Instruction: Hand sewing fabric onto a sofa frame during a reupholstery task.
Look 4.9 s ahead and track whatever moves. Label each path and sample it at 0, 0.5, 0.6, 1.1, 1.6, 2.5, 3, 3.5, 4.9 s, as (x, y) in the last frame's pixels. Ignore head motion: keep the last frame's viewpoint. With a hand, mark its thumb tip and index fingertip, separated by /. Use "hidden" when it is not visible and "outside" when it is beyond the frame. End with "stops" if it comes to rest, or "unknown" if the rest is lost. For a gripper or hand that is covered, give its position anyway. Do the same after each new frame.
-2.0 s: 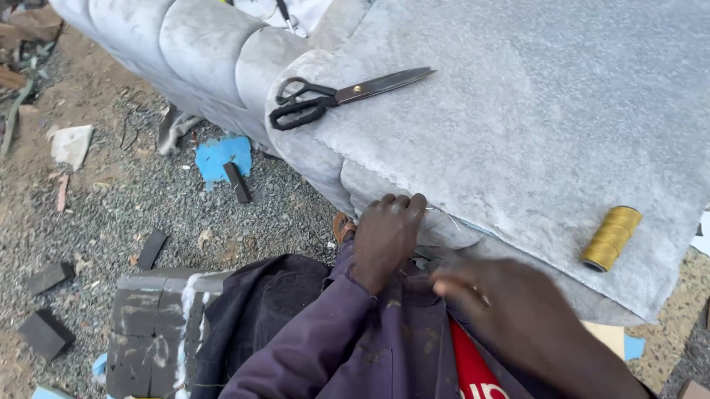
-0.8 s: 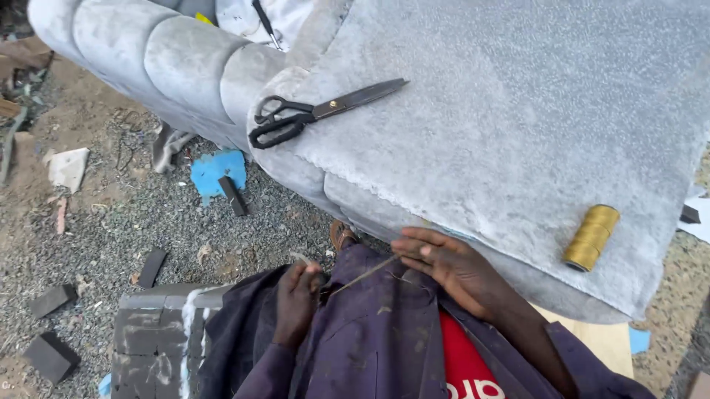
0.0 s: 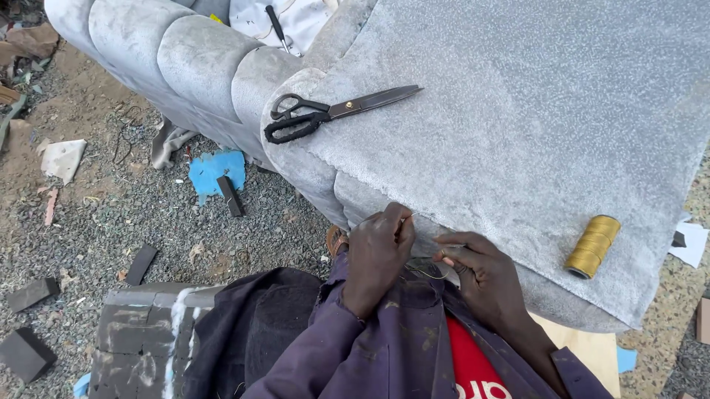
curved upholstery needle: (408, 215) (418, 216) (418, 217) (441, 224) (435, 220) (439, 219) (481, 270) hidden hidden
strand of golden thread: (425, 273) (431, 273) (430, 270) (427, 271) (455, 253) (441, 257) (407, 276) (375, 292) (433, 243)
left hand: (404, 216)/(408, 218) (404, 218)/(412, 217) (405, 215)/(416, 216) (431, 219)/(438, 221) (425, 219)/(410, 226) (435, 214)/(421, 214) (450, 267)/(484, 262) (308, 285)/(311, 289) (414, 225)/(414, 225)
right hand: (441, 249)/(436, 242) (437, 253)/(427, 252) (437, 258)/(428, 255) (449, 259)/(426, 257) (489, 240)/(490, 242) (446, 224)/(457, 248) (480, 272)/(484, 304) (466, 253)/(443, 263) (438, 252)/(420, 264)

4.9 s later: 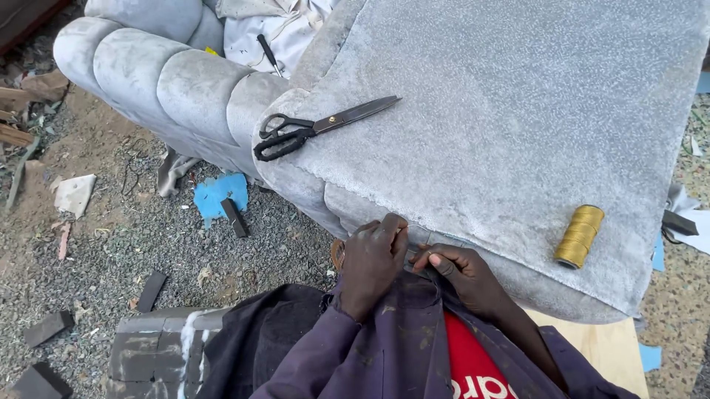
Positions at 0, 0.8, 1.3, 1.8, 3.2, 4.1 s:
curved upholstery needle: hidden (404, 227) (409, 224) (434, 226) hidden (305, 284)
strand of golden thread: (425, 244) (424, 243) (415, 247) hidden hidden (379, 290)
left hand: (404, 227)/(404, 227) (408, 227)/(409, 223) (403, 217)/(410, 219) (425, 224)/(428, 222) (466, 254)/(472, 251) (292, 281)/(305, 277)
right hand: (432, 253)/(415, 265) (429, 253)/(414, 267) (431, 254)/(413, 269) (416, 260)/(406, 273) (467, 256)/(480, 285) (449, 253)/(433, 255)

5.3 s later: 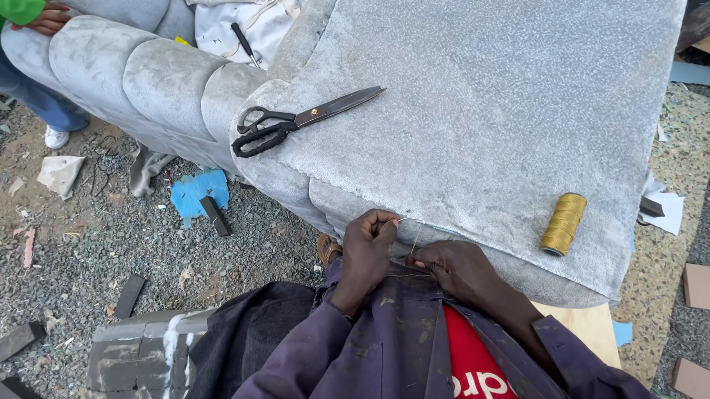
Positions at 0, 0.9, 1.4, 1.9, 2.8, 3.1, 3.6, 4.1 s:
curved upholstery needle: (402, 219) (406, 220) (426, 220) hidden hidden hidden (411, 223) (415, 221)
strand of golden thread: (414, 246) (429, 250) (428, 250) (402, 241) (410, 256) (415, 259) (422, 242) (436, 243)
left hand: (391, 222)/(401, 222) (391, 225)/(392, 229) (424, 220)/(418, 200) (377, 250)/(388, 245) (393, 224)/(398, 222) (403, 229)/(407, 225) (399, 224)/(410, 221) (401, 235)/(400, 206)
right hand: (418, 257)/(409, 263) (450, 227)/(449, 228) (440, 224)/(454, 243) (427, 263)/(408, 254) (433, 253)/(425, 258) (432, 256)/(425, 261) (432, 257)/(422, 264) (414, 304)/(393, 291)

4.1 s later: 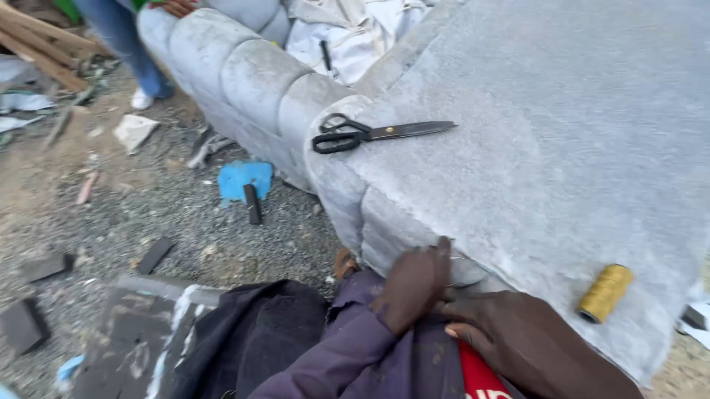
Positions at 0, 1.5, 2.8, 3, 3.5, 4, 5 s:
curved upholstery needle: (456, 256) (313, 284) (446, 255) (448, 257) (453, 260) (465, 266) (456, 261)
strand of golden thread: (472, 282) (383, 320) (447, 286) (449, 287) (442, 286) (480, 282) (471, 289)
left hand: (439, 266)/(445, 238) (321, 287)/(331, 294) (439, 260)/(439, 259) (440, 257)/(446, 258) (447, 258)/(454, 258) (454, 262)/(457, 269) (449, 263)/(436, 268)
right hand: (445, 329)/(425, 313) (481, 291)/(455, 295) (467, 297)/(446, 315) (461, 292)/(445, 308) (445, 298)/(438, 319) (435, 302)/(425, 314) (447, 335)/(419, 322)

